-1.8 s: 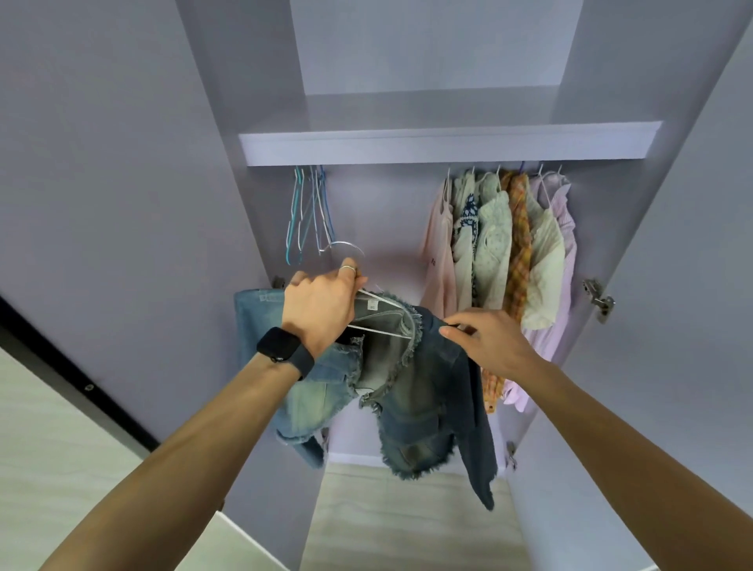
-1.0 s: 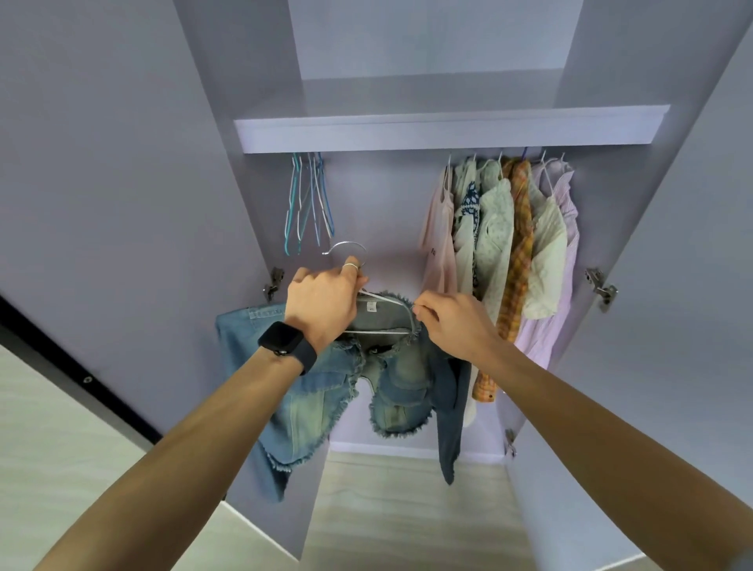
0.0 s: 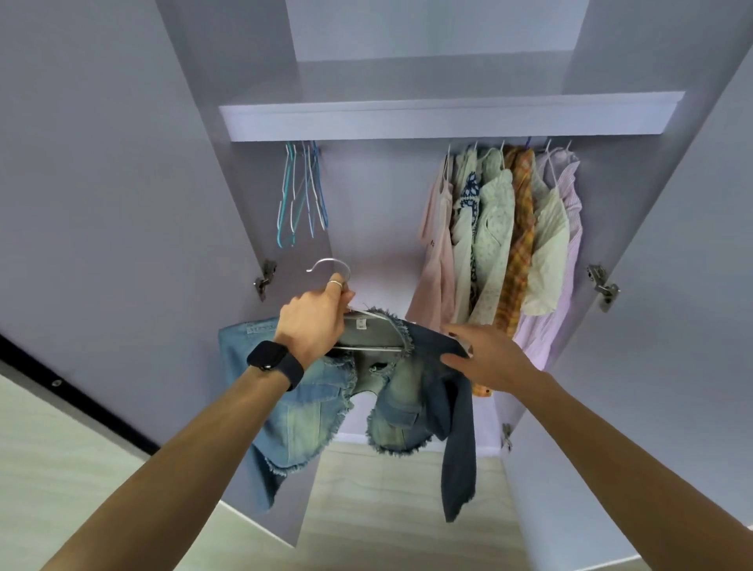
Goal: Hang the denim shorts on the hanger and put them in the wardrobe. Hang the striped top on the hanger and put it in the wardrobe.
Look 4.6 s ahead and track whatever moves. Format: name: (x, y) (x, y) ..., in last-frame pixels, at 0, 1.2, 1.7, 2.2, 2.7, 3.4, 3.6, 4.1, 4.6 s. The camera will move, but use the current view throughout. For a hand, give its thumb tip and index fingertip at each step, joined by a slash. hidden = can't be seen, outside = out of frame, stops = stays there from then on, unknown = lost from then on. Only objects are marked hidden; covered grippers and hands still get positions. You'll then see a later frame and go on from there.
frayed denim garment: (371, 383) (436, 352) (388, 334) (368, 272) (399, 244) (392, 256) (419, 261) stops
white wire hanger: (346, 321) (406, 308) (374, 268) (389, 206) (431, 168) (418, 176) (420, 162) stops
left hand: (349, 288)/(339, 292) (412, 269)/(404, 274) (333, 223)/(335, 202) (343, 138)/(336, 100) (343, 135)/(333, 97) (345, 136)/(333, 97) (353, 154)/(332, 94) (479, 390)/(497, 368) outside
right hand: (443, 353)/(441, 330) (438, 311)/(452, 319) (384, 268)/(393, 279) (383, 212)/(385, 224) (417, 179)/(422, 189) (409, 184)/(414, 174) (413, 189)/(413, 183) (547, 434)/(549, 417) outside

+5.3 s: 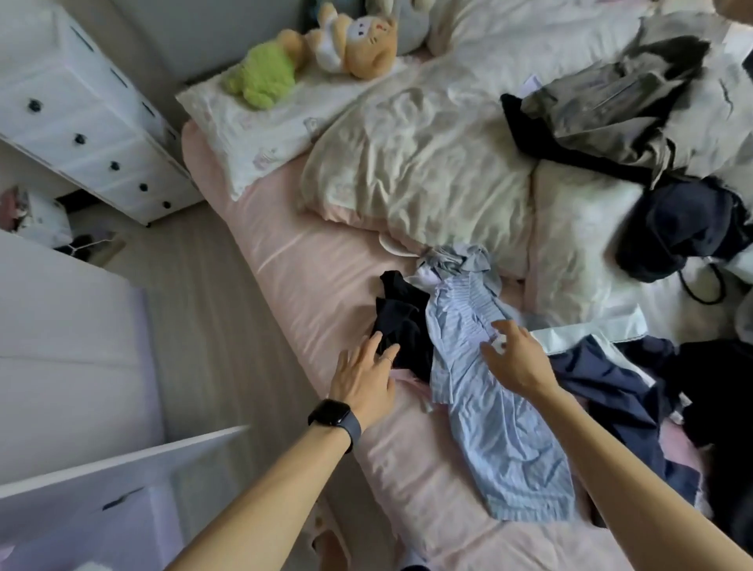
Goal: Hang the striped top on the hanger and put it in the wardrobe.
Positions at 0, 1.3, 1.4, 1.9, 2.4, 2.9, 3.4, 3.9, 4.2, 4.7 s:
blue striped top: (494, 394) outside outside outside outside outside outside outside outside hidden
left hand: (388, 373)/(393, 338) outside outside outside outside unknown
right hand: (482, 345)/(493, 327) outside outside outside outside outside outside outside outside unknown

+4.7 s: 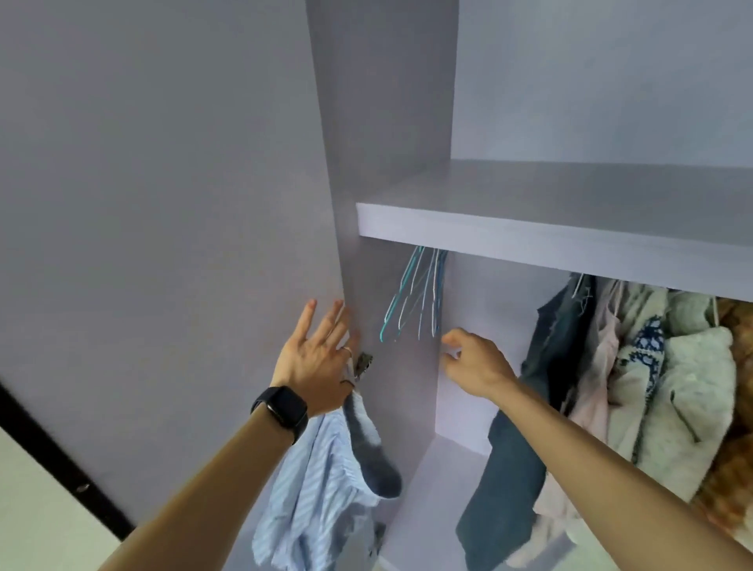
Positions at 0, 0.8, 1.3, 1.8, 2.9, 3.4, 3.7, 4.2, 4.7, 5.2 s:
blue striped top: (324, 483) (331, 446) (332, 449) (330, 463) outside outside outside outside outside outside
blue wire hanger: (440, 292) (434, 283) (463, 275) (462, 357) outside (452, 493) (495, 539) (432, 536) (388, 535) (447, 561)
left hand: (352, 372)/(357, 325) (338, 355)/(341, 305) (337, 363)/(336, 311) (335, 364)/(342, 326) (374, 556)/(390, 481) (376, 460)/(376, 471) (311, 429)/(317, 431) (399, 523)/(390, 533) (402, 491)/(396, 499) (464, 508)/(462, 520)
right hand: (444, 355)/(443, 340) (434, 290)/(437, 310) (481, 265)/(478, 296) (481, 383)/(487, 423) (511, 515)/(504, 566) (506, 512)/(512, 560) (490, 537)/(521, 567) (428, 494)/(445, 524) (509, 549)/outside outside

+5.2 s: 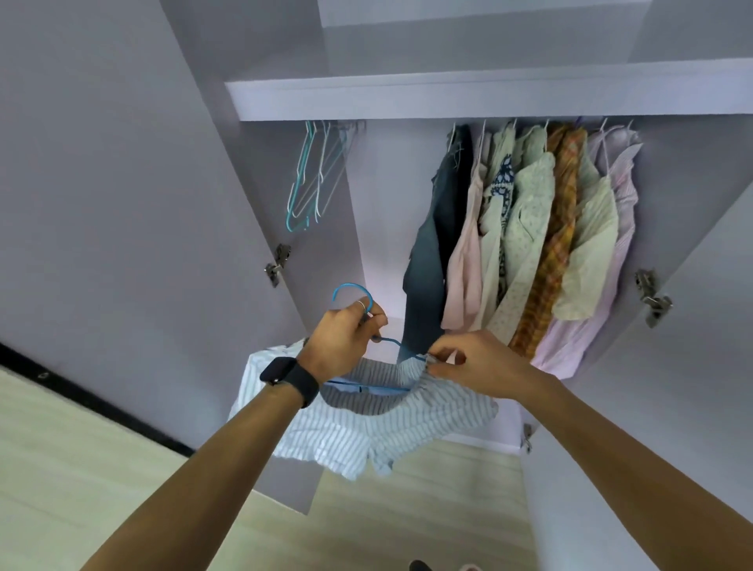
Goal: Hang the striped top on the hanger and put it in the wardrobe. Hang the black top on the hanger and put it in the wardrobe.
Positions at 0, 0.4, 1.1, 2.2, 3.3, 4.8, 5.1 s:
blue striped top: (365, 412) (412, 402) (367, 298) (401, 222) (412, 211) stops
blue wire hanger: (371, 351) (381, 336) (375, 208) (426, 143) stops
left hand: (377, 316)/(377, 324) (382, 309)/(375, 298) (330, 140)/(323, 82) (342, 127)/(325, 81) (552, 426)/(579, 403) outside outside
right hand: (430, 364)/(433, 361) (423, 351)/(430, 358) (374, 235)/(380, 249) (411, 175)/(422, 179) (636, 484)/(639, 468) outside outside

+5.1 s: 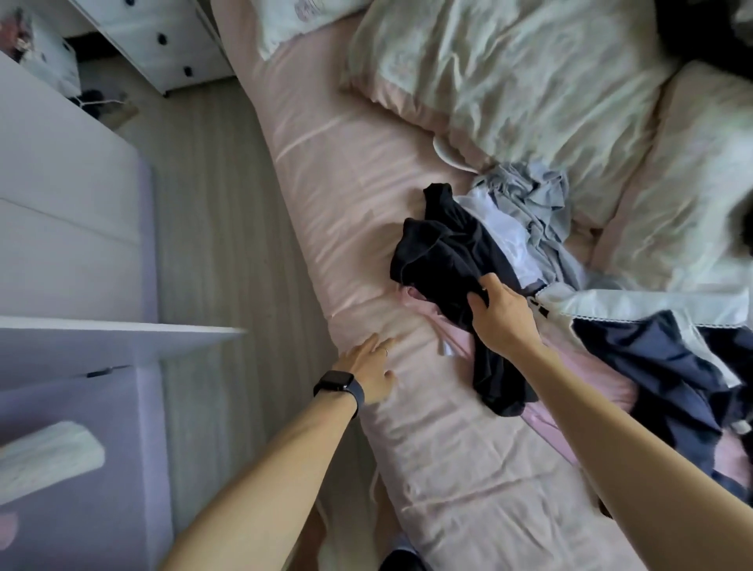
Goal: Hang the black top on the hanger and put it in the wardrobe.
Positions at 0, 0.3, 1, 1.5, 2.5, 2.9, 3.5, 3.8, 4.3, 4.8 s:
black top: (461, 283) (480, 319) outside hidden hidden hidden hidden hidden hidden hidden
left hand: (388, 369)/(390, 333) (337, 347)/(336, 303) unknown
right hand: (472, 292)/(479, 290) (461, 273)/(472, 266) unknown

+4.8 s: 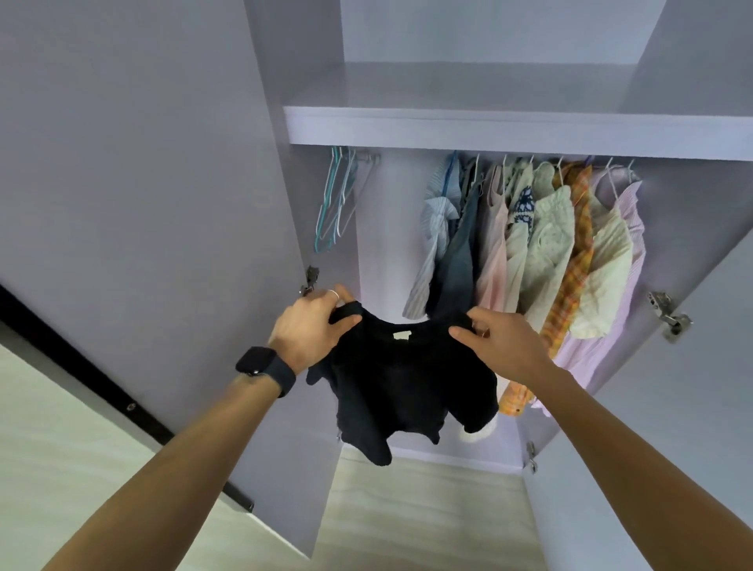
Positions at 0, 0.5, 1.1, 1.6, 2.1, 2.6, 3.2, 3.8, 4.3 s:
black top: (402, 377) (334, 341) (290, 322) (283, 322) (307, 329) (423, 447) (421, 490) (431, 431) (382, 437)
white notched hanger: (346, 194) (346, 194) (346, 194) (357, 188) (424, 237) (447, 344) (481, 384) (477, 292) (416, 319)
left hand: (357, 312)/(344, 312) (284, 299)/(292, 274) (252, 245)/(258, 210) (258, 242)/(265, 206) (281, 254)/(285, 229) (390, 370)/(398, 353) (410, 422)/(440, 381) (398, 313)/(397, 305) (359, 319)/(360, 309)
right hand: (453, 328)/(472, 334) (397, 283)/(393, 264) (331, 218)/(354, 220) (363, 186)/(368, 197) (448, 256)/(447, 286) (525, 427)/(519, 440) (492, 327)/(498, 355) (504, 285)/(511, 294) (444, 320)/(454, 331)

